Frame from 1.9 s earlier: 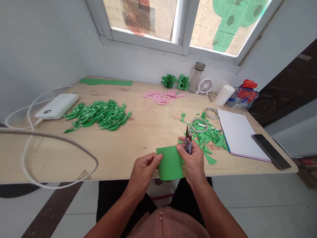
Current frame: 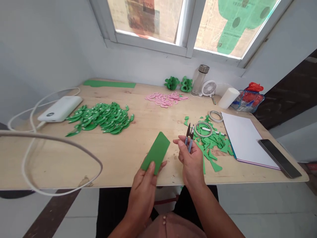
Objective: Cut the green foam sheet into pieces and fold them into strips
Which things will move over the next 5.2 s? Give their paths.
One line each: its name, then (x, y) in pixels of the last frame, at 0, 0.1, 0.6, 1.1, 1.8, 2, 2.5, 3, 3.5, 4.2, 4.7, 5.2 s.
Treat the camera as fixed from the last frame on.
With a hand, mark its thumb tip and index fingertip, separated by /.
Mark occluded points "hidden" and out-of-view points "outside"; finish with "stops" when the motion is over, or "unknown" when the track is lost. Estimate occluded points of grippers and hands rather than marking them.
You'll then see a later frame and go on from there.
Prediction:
blue-handled thread snips: (189, 138) (191, 142) (182, 145) (174, 145) (171, 144) (171, 144) (171, 144) (172, 144) (172, 145) (172, 145) (187, 175) (183, 202)
folded green foam sheet: (156, 153) (155, 155) (159, 164) (156, 165) (153, 164) (153, 164) (154, 164) (155, 164) (157, 165) stops
left hand: (154, 162)/(158, 153) (151, 161)/(155, 157) (143, 163)/(140, 150) (143, 160)/(147, 149) (142, 159)/(145, 146) (141, 158)/(146, 148) (144, 158)/(149, 146) (144, 157)/(149, 149) (141, 170)/(157, 162) (153, 180)/(164, 175) (155, 175)/(165, 171) (158, 176)/(168, 169)
right hand: (180, 141)/(180, 138) (180, 144)/(181, 141) (171, 151)/(175, 144) (166, 151)/(167, 142) (163, 151)/(165, 143) (163, 151)/(165, 143) (163, 151)/(165, 143) (164, 151)/(166, 144) (164, 151)/(166, 144) (168, 148)/(168, 143) (190, 166)/(178, 174) (185, 190)/(171, 205)

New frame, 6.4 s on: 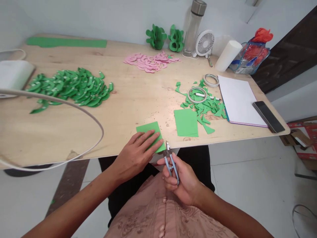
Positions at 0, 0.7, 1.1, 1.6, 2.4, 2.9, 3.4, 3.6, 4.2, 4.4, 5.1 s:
blue-handled thread snips: (170, 163) (171, 156) (172, 155) (170, 156) (171, 154) (171, 153) (170, 162) (169, 159) (176, 158) (174, 162) (170, 159)
folded green foam sheet: (151, 138) (152, 138) (152, 138) (152, 139) (152, 140) (153, 142) (153, 150) stops
left hand: (151, 150)/(162, 143) (151, 152)/(163, 144) (152, 151)/(163, 144) (151, 152)/(164, 146) (152, 153)/(164, 143) (152, 153)/(165, 145) (151, 162)/(164, 150) (149, 160)/(164, 149) (149, 158)/(162, 148) (150, 152)/(160, 145) (149, 158)/(162, 150)
right hand: (171, 152)/(159, 162) (172, 148)/(163, 162) (172, 148)/(164, 162) (172, 147)/(163, 162) (172, 146)/(164, 161) (172, 144)/(165, 160) (170, 152)/(163, 168) (171, 150)/(166, 165) (179, 151)/(168, 164) (177, 155)/(165, 169) (171, 150)/(166, 164)

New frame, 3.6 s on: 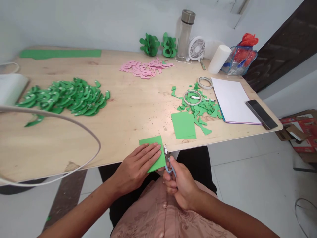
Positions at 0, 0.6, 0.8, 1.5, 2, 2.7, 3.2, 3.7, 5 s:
blue-handled thread snips: (169, 162) (175, 161) (174, 165) (170, 162) (170, 158) (170, 155) (169, 156) (183, 151) (195, 108)
folded green foam sheet: (153, 154) (153, 154) (153, 155) (153, 155) (154, 159) (155, 159) (155, 162) (155, 163) (149, 117)
left hand: (150, 165)/(163, 153) (149, 162)/(161, 152) (149, 157)/(159, 149) (149, 162)/(162, 154) (151, 163)/(162, 154) (150, 161)/(163, 152) (149, 164)/(162, 155) (150, 163)/(161, 156) (142, 121)/(150, 114)
right hand: (170, 153)/(166, 168) (178, 154)/(168, 167) (176, 158)/(166, 173) (170, 153)/(166, 167) (170, 150)/(167, 163) (169, 149)/(167, 162) (169, 148)/(168, 161) (182, 146)/(174, 156) (195, 111)/(194, 109)

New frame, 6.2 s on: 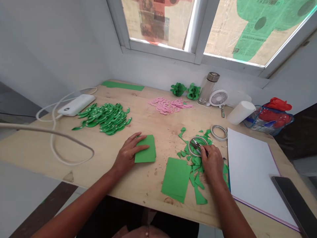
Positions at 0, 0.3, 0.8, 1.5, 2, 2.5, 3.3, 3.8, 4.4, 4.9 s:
blue-handled thread snips: (197, 147) (199, 148) (201, 153) stops
folded green foam sheet: (145, 149) (145, 149) (143, 158) (145, 168) (137, 156) (142, 159) (138, 166) (138, 168) (138, 169) (130, 180)
cut green foam piece: hidden hidden hidden hidden (145, 179) (166, 165) (139, 196) (136, 190) (135, 190) hidden
left hand: (144, 152)/(149, 149) (143, 151)/(148, 148) (140, 160)/(146, 155) (127, 178)/(137, 172) (127, 161)/(130, 161) (136, 166)/(132, 169) (133, 160)/(121, 167) (129, 172)/(127, 173) (127, 181)/(138, 170) (129, 166)/(132, 165)
right hand: (202, 148)/(201, 149) (205, 148)/(203, 146) (162, 164)/(158, 171) (153, 165)/(159, 177) (152, 174)/(159, 191) (172, 173)/(172, 185) (149, 187)/(154, 207) (146, 177)/(150, 197) (146, 176)/(150, 196) (162, 179)/(160, 176)

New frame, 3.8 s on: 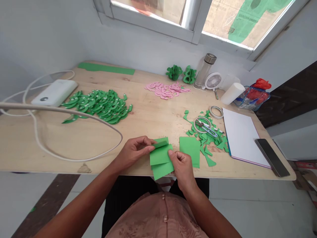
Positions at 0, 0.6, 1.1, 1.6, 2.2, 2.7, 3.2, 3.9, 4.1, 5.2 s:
folded green foam sheet: (160, 145) (159, 146) (158, 155) (164, 160) (168, 166) (169, 166) (169, 166) (170, 167) (170, 168) (164, 153)
left hand: (155, 148)/(150, 151) (154, 156)/(160, 147) (155, 143)/(155, 143) (164, 153)/(167, 146) (170, 159)/(174, 149) (169, 154)/(173, 150) (167, 155)/(164, 163) (168, 156)/(164, 165) (168, 156)/(165, 165) (161, 146)/(158, 150)
right hand: (169, 151)/(175, 165) (169, 149)/(174, 164) (187, 148)/(182, 148) (178, 145)/(178, 149) (185, 140)/(187, 147) (185, 139)/(186, 145) (188, 138)/(187, 145) (188, 138)/(187, 147) (188, 138)/(187, 149) (169, 154)/(169, 158)

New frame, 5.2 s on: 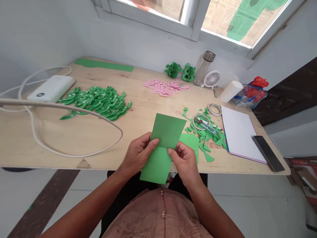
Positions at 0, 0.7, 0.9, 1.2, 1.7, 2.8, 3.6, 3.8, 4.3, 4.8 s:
folded green foam sheet: (163, 148) (157, 149) (154, 155) (153, 153) (156, 143) (150, 139) (148, 143) stops
left hand: (160, 141)/(158, 145) (157, 140)/(155, 140) (157, 138)/(154, 139) (159, 136)/(158, 136) (143, 159)/(148, 147) (147, 143)/(152, 143) (149, 148)/(154, 146) (149, 149)/(154, 146) stops
right hand: (168, 149)/(168, 153) (168, 150)/(164, 145) (169, 151)/(166, 145) (171, 149)/(167, 146) (174, 143)/(169, 139) (161, 146)/(159, 140) (165, 151)/(161, 144) (199, 138)/(197, 134) (207, 125)/(206, 126) (206, 126)/(206, 127)

